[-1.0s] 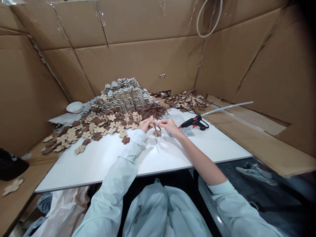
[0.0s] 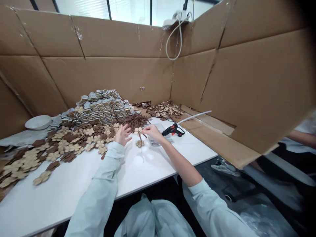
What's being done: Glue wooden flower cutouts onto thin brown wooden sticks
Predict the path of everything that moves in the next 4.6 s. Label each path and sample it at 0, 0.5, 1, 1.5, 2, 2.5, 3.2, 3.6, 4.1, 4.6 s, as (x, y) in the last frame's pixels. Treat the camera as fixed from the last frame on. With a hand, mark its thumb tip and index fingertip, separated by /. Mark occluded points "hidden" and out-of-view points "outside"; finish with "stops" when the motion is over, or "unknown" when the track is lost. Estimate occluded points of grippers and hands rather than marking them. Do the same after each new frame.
thin brown stick: hidden hidden hidden hidden (139, 137) (133, 139) (129, 138) (133, 139) (135, 141) (136, 141)
left hand: (122, 124)/(129, 125) (119, 128)/(119, 130) (113, 128)/(117, 129) (115, 131)/(113, 128) (137, 133)/(136, 131) (130, 129)/(131, 129) (127, 131)/(125, 128) (130, 132)/(129, 128) (134, 133)/(133, 129) (134, 134)/(133, 129)
right hand: (141, 133)/(142, 136) (156, 108)/(160, 103) (136, 133)/(135, 130) (133, 127)/(131, 128) (130, 124)/(132, 123) (135, 127)/(135, 129) (136, 139)/(134, 133) (136, 140)/(133, 137) (134, 136)/(134, 137) (134, 138)/(134, 139)

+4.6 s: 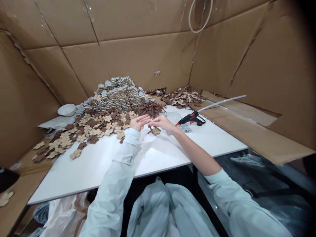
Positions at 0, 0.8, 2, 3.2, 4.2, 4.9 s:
light wooden flower cutout: (156, 131) (156, 131) (152, 124) (150, 121) stops
thin brown stick: (151, 128) (160, 123) (159, 127) (155, 130) (152, 129) (151, 130)
left hand: (150, 121)/(148, 116) (154, 132)/(152, 132) (150, 121)/(148, 120) stops
right hand: (150, 124)/(149, 126) (161, 118)/(162, 120) (155, 122)/(155, 124) (152, 124)/(153, 128) (154, 123)/(153, 126) (151, 123)/(152, 127)

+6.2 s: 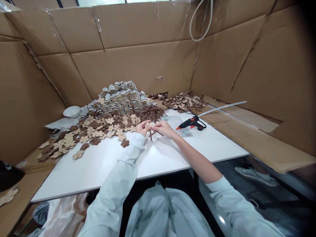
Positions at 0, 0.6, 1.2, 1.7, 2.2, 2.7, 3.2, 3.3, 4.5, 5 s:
light wooden flower cutout: (151, 126) (153, 123) (179, 84) hidden hidden hidden hidden hidden hidden hidden
light wooden flower cutout: hidden hidden hidden hidden (129, 127) (150, 136) hidden hidden (152, 137) (152, 137)
left hand: (153, 126)/(151, 121) (137, 118)/(141, 119) (126, 119)/(124, 121) (122, 128)/(123, 123) (124, 134)/(122, 130) (136, 136)/(135, 132) (139, 138)/(136, 132) unknown
right hand: (152, 128)/(153, 131) (157, 126)/(156, 129) (169, 99)/(170, 99) (166, 126)/(165, 127) (131, 132)/(129, 125) (148, 136)/(143, 134) (140, 137)/(137, 136) (141, 134)/(139, 133) (142, 127)/(139, 126) (142, 133)/(142, 134)

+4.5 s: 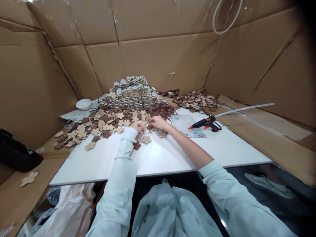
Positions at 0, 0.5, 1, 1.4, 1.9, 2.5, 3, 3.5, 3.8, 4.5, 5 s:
black hot glue gun: (206, 122) (206, 122) (206, 122) (206, 122) (206, 122) (206, 122) (206, 122) (204, 122) (206, 120) (181, 121) (178, 124)
left hand: (145, 128)/(145, 128) (138, 123)/(137, 125) unknown
right hand: (152, 123)/(149, 122) (152, 130)/(151, 130) (132, 107)/(127, 102) (158, 130)/(155, 125) (163, 131)/(161, 127) (150, 133)/(149, 132) (181, 123)/(178, 123) (202, 130)/(209, 126) (204, 126)/(208, 121) (183, 126)/(184, 120) (185, 128)/(183, 123)

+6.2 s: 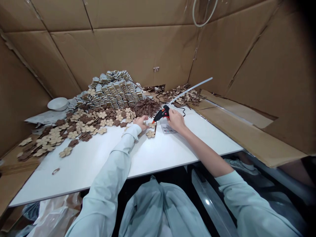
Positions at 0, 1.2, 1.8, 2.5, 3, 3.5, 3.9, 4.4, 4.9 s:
black hot glue gun: (162, 114) (187, 116) (190, 116) stops
thin brown stick: hidden hidden hidden (148, 117) (146, 120) (143, 126) (143, 127) (142, 128) (145, 128)
left hand: (149, 127)/(149, 118) (146, 123)/(148, 117) (136, 119)/(136, 119) (148, 119)/(148, 113) (147, 120)/(147, 119) (144, 120)/(144, 120) (144, 115)/(145, 121) (143, 117)/(144, 122) (145, 117)/(144, 119)
right hand: (169, 118)/(168, 112) (186, 119)/(190, 116) (160, 119)/(154, 119) (148, 113)/(149, 114) (149, 118)/(147, 113) (145, 123)/(147, 122) (144, 125)/(145, 126) (145, 130)/(146, 129) (144, 124)/(142, 123)

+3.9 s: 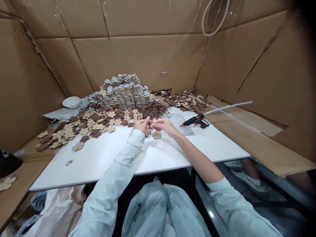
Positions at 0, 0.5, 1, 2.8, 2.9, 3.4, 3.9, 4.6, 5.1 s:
light wooden flower cutout: (157, 135) (157, 135) (157, 135) (158, 134) (157, 132) (157, 124) stops
thin brown stick: (150, 127) (149, 128) (152, 128) (166, 137) (167, 135) (164, 130) (165, 130) (162, 133) (161, 134)
left hand: (152, 116)/(152, 122) (151, 118)/(151, 123) (152, 118)/(152, 120) (156, 136)/(155, 132) (156, 134)/(156, 132) (159, 127)/(158, 125) (158, 124)/(158, 125) (155, 122)/(155, 121) (156, 120)/(156, 120)
right hand: (152, 125)/(153, 126) (152, 130)/(152, 129) (151, 124)/(149, 124) (163, 133)/(162, 134) (162, 131)/(163, 132) (162, 126)/(161, 127) (162, 126)/(161, 128) (159, 129)/(158, 130) (158, 129)/(157, 132)

